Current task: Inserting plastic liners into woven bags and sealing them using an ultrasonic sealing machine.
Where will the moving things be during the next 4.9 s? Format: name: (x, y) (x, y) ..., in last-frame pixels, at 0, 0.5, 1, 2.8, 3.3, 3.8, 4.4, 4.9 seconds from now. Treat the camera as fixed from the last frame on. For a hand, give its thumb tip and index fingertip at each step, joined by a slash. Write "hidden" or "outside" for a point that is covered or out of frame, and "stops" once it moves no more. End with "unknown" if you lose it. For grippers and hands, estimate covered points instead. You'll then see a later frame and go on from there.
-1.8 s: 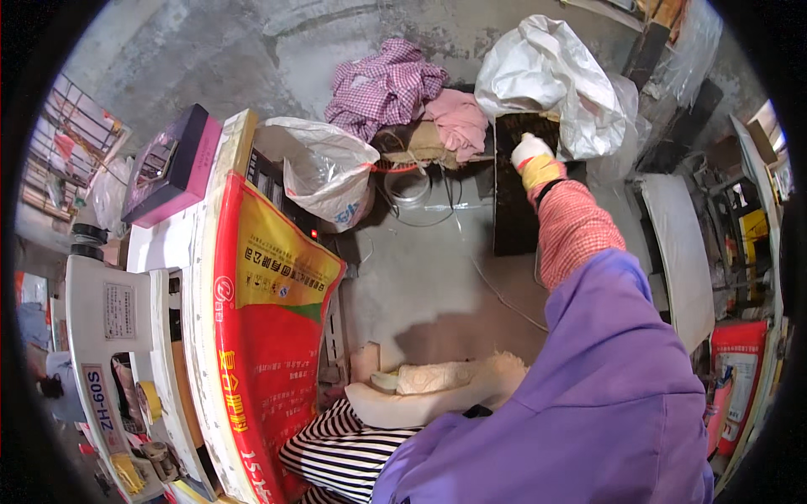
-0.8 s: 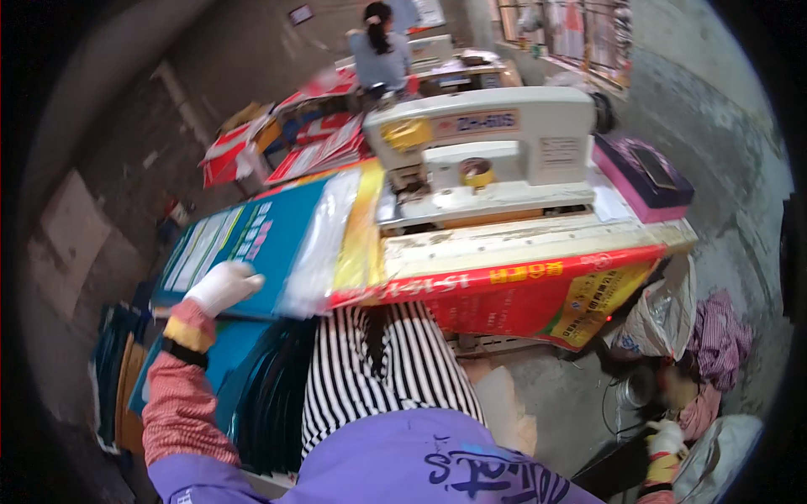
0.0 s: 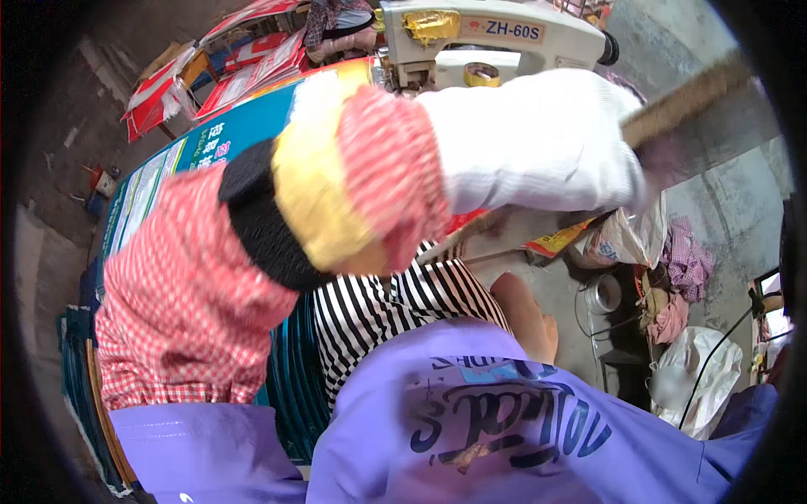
dark plywood board with lettering: (662, 145) (126, 94) (111, 343) (248, 320) (269, 322) stops
teal woven bag with clear liner: (208, 151) (208, 151) (208, 151) (208, 151) (208, 151) (198, 184) (202, 172) (210, 171)
right hand: (713, 265)/(713, 240) (556, 191)/(541, 169) (305, 270)/(300, 283) (288, 344)/(296, 360) (310, 340)/(324, 338) (326, 217)/(328, 232) (294, 137)/(297, 145) (290, 132)/(307, 135)

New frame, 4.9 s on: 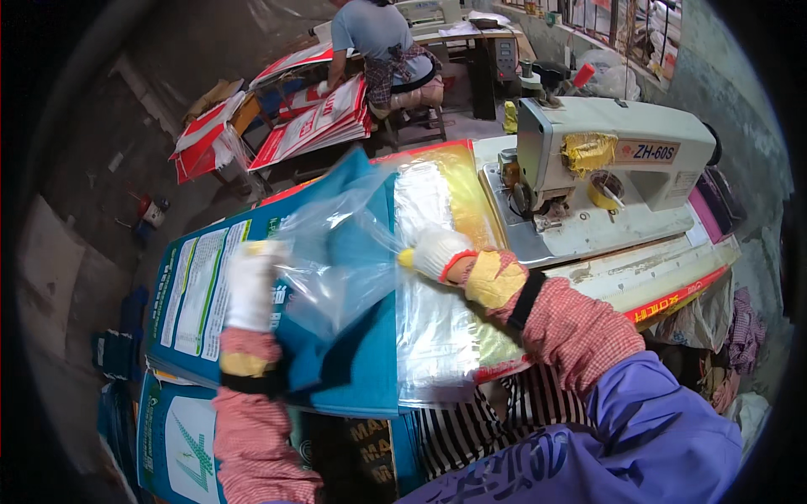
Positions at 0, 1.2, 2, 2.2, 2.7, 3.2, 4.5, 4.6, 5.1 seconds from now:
teal woven bag with clear liner: (296, 296) (290, 349) (304, 400) (291, 396) (356, 344) (361, 344) (437, 367) (438, 366) (436, 357)
left hand: (279, 249)/(280, 253) (404, 475)/(403, 468) (322, 227)/(336, 188) (317, 180)/(315, 180) (434, 56)/(428, 56) (448, 79)/(444, 78) (479, 201)/(488, 196) (480, 200)/(490, 196) (481, 211)/(481, 208)
right hand: (395, 251)/(412, 250) (375, 219)/(367, 238) (329, 321)/(328, 308) (308, 339)/(317, 332) (448, 432)/(446, 421) (561, 332)/(568, 315) (565, 371)/(561, 368) (569, 367)/(564, 363) (580, 375)/(575, 354)

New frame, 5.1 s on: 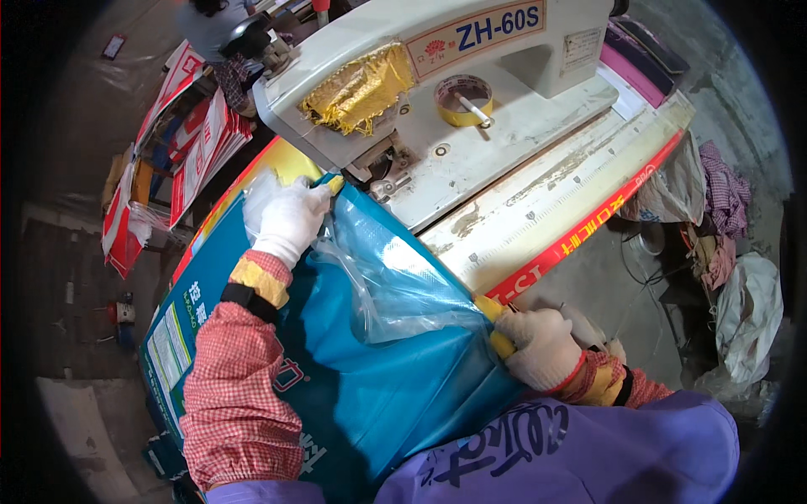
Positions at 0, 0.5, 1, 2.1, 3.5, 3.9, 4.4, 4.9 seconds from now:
teal woven bag with clear liner: (359, 359) (357, 345) (332, 324) (305, 333) (248, 285) (254, 265) (271, 260) (293, 306)
left hand: (324, 200)/(326, 194) (305, 173)/(305, 168) (306, 206)/(305, 194) (466, 499)/(452, 498) (454, 444)/(428, 439) (224, 348)/(179, 312) (437, 435)/(397, 428) (474, 439)/(453, 433)
right hand: (505, 347)/(492, 324) (457, 318)/(455, 308) (376, 229)/(374, 222) (391, 309)/(390, 299) (322, 251)/(329, 243) (340, 209)/(348, 231) (357, 222)/(358, 237) (360, 273)/(342, 279)

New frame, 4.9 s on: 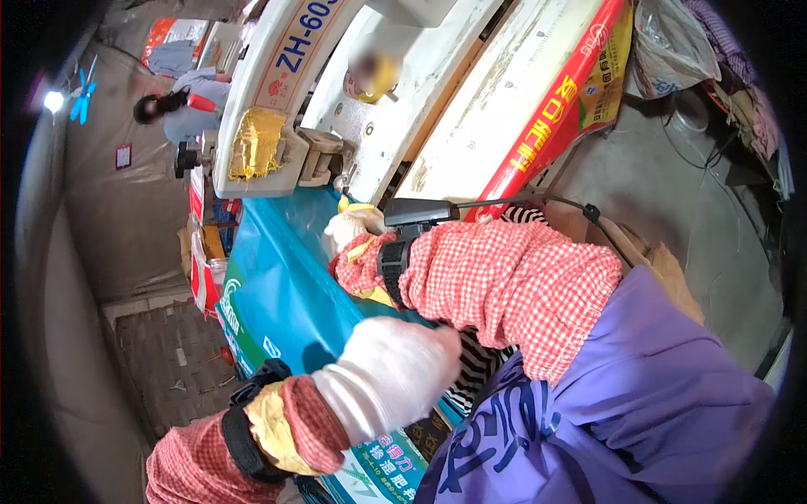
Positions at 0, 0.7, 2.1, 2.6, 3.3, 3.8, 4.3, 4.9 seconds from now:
teal woven bag with clear liner: (290, 283) (279, 256) (216, 324) (225, 341) (277, 338) (354, 363) (311, 412) (326, 454)
left hand: (443, 375)/(427, 368) (359, 358)/(348, 350) (266, 367)/(259, 365) (272, 369)/(247, 359) (323, 409)/(307, 397) (319, 424)/(311, 419) (406, 448)/(412, 440) (383, 483)/(388, 483)
right hand: (359, 244)/(347, 253) (377, 274)/(376, 267) (329, 218)/(316, 205) (284, 291)/(272, 270) (408, 321)/(401, 306) (266, 316)/(260, 295) (351, 287)/(337, 262) (383, 328)/(357, 315)

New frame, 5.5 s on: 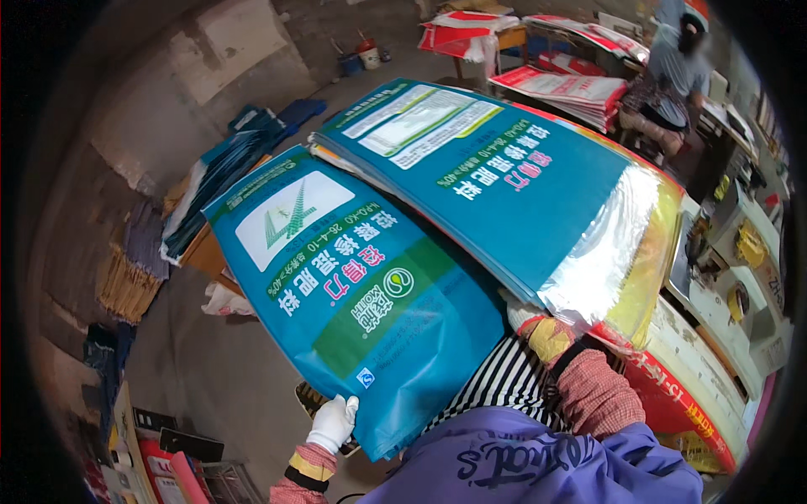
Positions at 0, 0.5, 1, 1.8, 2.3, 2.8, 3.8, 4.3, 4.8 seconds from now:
teal woven bag with clear liner: (359, 290) (439, 300) stops
teal woven bag with clear liner: (492, 176) (492, 176) (485, 179) (497, 184) (483, 170) (488, 175) (477, 188) (453, 201) (439, 227)
left hand: (354, 399)/(345, 411) (493, 301)/(483, 296) (566, 241)/(557, 238) (510, 165)/(515, 165) (569, 224)/(566, 223) (569, 248)/(572, 234) (525, 152)/(521, 148) (460, 364)/(479, 370) (627, 209)/(657, 197)
right hand: (504, 299)/(505, 294) (532, 351)/(529, 336) (615, 244)/(610, 250) (579, 251)/(589, 258) (557, 234)/(565, 239) (562, 240)/(567, 243) (508, 290)/(505, 285) (633, 173)/(610, 176) (534, 227)/(540, 215)

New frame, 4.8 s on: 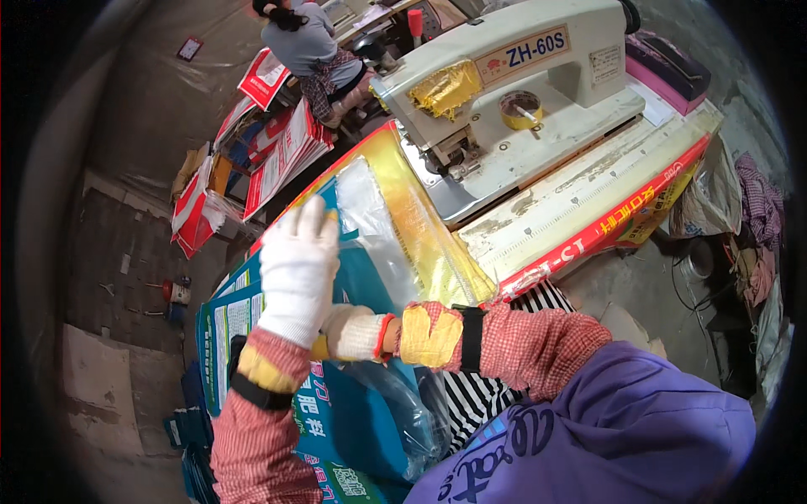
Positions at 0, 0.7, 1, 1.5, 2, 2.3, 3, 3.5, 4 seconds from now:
teal woven bag with clear liner: (322, 378) (323, 347) (355, 328) (377, 327) (406, 315) (384, 335) (442, 314) (437, 300) (398, 270)
left hand: (333, 270)/(332, 230) (245, 147)/(240, 143) (294, 91)/(294, 91) (302, 102)/(302, 100) (336, 99)/(335, 96) (331, 106)/(328, 107) (394, 167)/(401, 155) (416, 187)/(421, 187) (344, 123)/(343, 118)
right hand: (324, 352)/(321, 334) (341, 380)/(337, 374) (459, 377)/(464, 367) (500, 277)/(500, 235) (464, 298)/(463, 302) (425, 301)/(416, 275) (538, 297)/(529, 275) (556, 323)/(549, 320) (453, 216)/(447, 213)

